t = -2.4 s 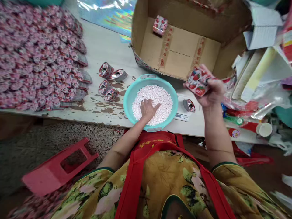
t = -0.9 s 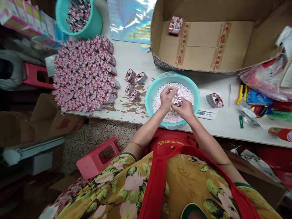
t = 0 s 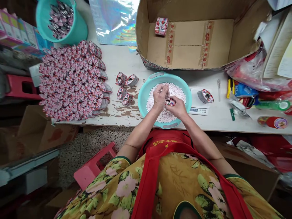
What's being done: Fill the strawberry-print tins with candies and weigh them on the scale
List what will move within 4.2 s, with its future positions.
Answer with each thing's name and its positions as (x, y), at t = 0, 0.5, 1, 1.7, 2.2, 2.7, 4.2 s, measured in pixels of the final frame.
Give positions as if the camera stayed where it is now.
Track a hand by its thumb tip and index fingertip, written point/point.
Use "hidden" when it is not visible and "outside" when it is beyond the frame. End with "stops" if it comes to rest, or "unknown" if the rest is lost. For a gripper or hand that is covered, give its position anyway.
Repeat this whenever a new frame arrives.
strawberry-print tin: (170, 102) (171, 102) (175, 101) (227, 122) (225, 121) (224, 121) (132, 106)
left hand: (171, 84)/(169, 93) (166, 106)/(167, 103) (162, 97)/(160, 100) (200, 97)/(203, 98) (202, 97)/(205, 99) (187, 96)/(186, 95) (136, 108)/(129, 103)
right hand: (165, 106)/(166, 102) (168, 107)/(169, 98) (172, 106)/(172, 97) (224, 123)/(227, 118) (224, 121)/(226, 117) (222, 121)/(226, 116) (202, 99)/(208, 89)

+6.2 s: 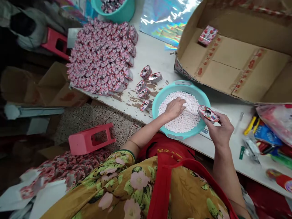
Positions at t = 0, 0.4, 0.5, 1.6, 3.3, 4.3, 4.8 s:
strawberry-print tin: (146, 105) (146, 105) (146, 105) (219, 125) (145, 97) stops
strawberry-print tin: (209, 114) (133, 96) (128, 96) (132, 94) stops
strawberry-print tin: (208, 35) (208, 35) (208, 35) (208, 35) hidden (201, 123) (182, 115)
left hand: (186, 106)/(188, 102) (137, 101)/(132, 94) (130, 100)/(124, 95) (156, 103)/(154, 99) (157, 92)/(154, 87) (182, 111)/(177, 110) (184, 105)/(180, 107)
right hand: (203, 117)/(211, 111) (153, 96)/(154, 89) (149, 91)/(147, 90) (217, 127)/(220, 127) unknown

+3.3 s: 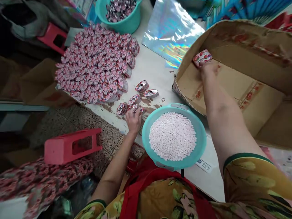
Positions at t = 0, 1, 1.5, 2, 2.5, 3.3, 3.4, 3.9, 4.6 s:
strawberry-print tin: hidden (186, 150) (167, 140) (167, 137) (173, 132) (170, 134) (172, 135) (177, 146) (169, 140)
left hand: (141, 116)/(139, 110) (166, 139)/(162, 136) (164, 140)/(161, 140) (168, 132)/(163, 134) (166, 128)/(164, 126) (174, 130)/(171, 131) (182, 139)/(179, 137) (174, 127)/(169, 132) (171, 131)/(170, 135)

